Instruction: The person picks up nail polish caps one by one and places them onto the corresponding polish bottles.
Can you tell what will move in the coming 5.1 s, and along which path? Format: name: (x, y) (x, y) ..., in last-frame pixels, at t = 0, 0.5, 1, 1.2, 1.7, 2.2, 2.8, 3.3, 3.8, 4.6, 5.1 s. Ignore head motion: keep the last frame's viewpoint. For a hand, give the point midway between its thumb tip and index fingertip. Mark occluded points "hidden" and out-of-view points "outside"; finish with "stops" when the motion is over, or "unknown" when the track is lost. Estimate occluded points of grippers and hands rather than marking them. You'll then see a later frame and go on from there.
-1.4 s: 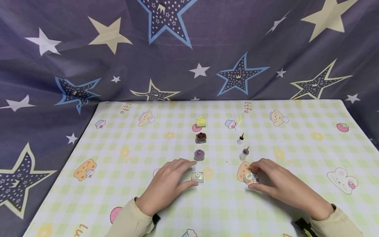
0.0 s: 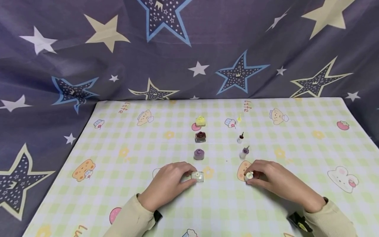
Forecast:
off-white nail polish bottle: (197, 176) (197, 176) (192, 172) (192, 170) (190, 168) (191, 167) (195, 169) (199, 170) (201, 170) (202, 171) (204, 172)
white cap with off-white brush: (249, 176) (249, 174) (250, 171) (251, 169) (250, 164) (245, 163) (233, 166) (229, 170) (229, 170) (226, 170) (223, 170)
left hand: (193, 176) (192, 177) (188, 174) (189, 171) (190, 168) (192, 167) (196, 169) (200, 170) (201, 169) (203, 171) (205, 171)
right hand: (239, 179) (240, 176) (243, 173) (244, 171) (243, 168) (238, 165) (227, 168) (223, 172) (222, 172) (220, 172) (216, 172)

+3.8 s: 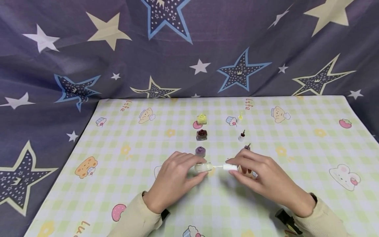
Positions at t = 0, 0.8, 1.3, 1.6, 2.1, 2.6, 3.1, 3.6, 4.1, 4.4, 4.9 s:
white cap with off-white brush: (230, 167) (227, 167) (224, 168) (222, 169) stops
right hand: (223, 169) (221, 170) (217, 169) stops

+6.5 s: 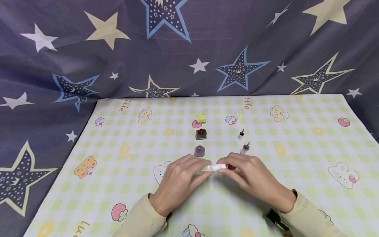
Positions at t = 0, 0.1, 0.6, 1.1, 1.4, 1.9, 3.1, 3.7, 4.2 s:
off-white nail polish bottle: (207, 168) (207, 168) (206, 169) (205, 169) (203, 170) (202, 171) (201, 175) stops
white cap with off-white brush: (219, 167) (219, 167) (219, 167) (218, 167) (216, 169) (214, 170) (201, 170) stops
left hand: (207, 168) (207, 168) (207, 169) (206, 169) (204, 169) (202, 171) (194, 173) (188, 170) (186, 165)
right hand: (212, 168) (212, 168) (212, 169) (211, 169) (212, 169) (214, 171) (225, 171) (234, 170) (242, 161)

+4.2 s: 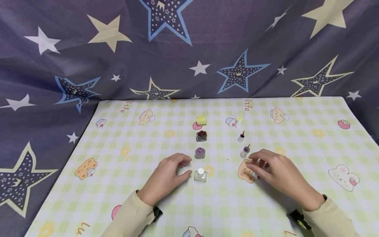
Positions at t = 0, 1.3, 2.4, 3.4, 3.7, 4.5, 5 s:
purple nail polish bottle: (200, 153) (200, 153) (200, 153) (200, 151) (197, 149) (192, 149) (192, 148)
left hand: (187, 166) (190, 152) (194, 153) (196, 152) (194, 151) (188, 151) (187, 150)
right hand: (242, 163) (238, 155) (236, 154) (236, 155) (237, 154) stops

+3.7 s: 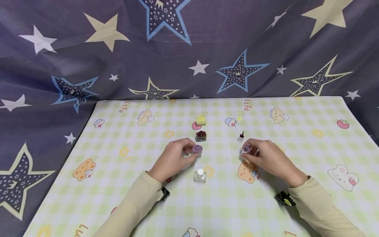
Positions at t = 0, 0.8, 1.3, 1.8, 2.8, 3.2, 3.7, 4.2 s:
purple nail polish bottle: (197, 149) (191, 150) (191, 149) (192, 149) (198, 152) (199, 153) (200, 154) (202, 155)
white cap with purple brush: (245, 150) (246, 151) (246, 150) (242, 148) (232, 151) (230, 152) (229, 152) (227, 153)
right hand: (237, 154) (238, 154) (237, 153) (234, 150) (225, 153) (224, 154) (222, 154) (219, 154)

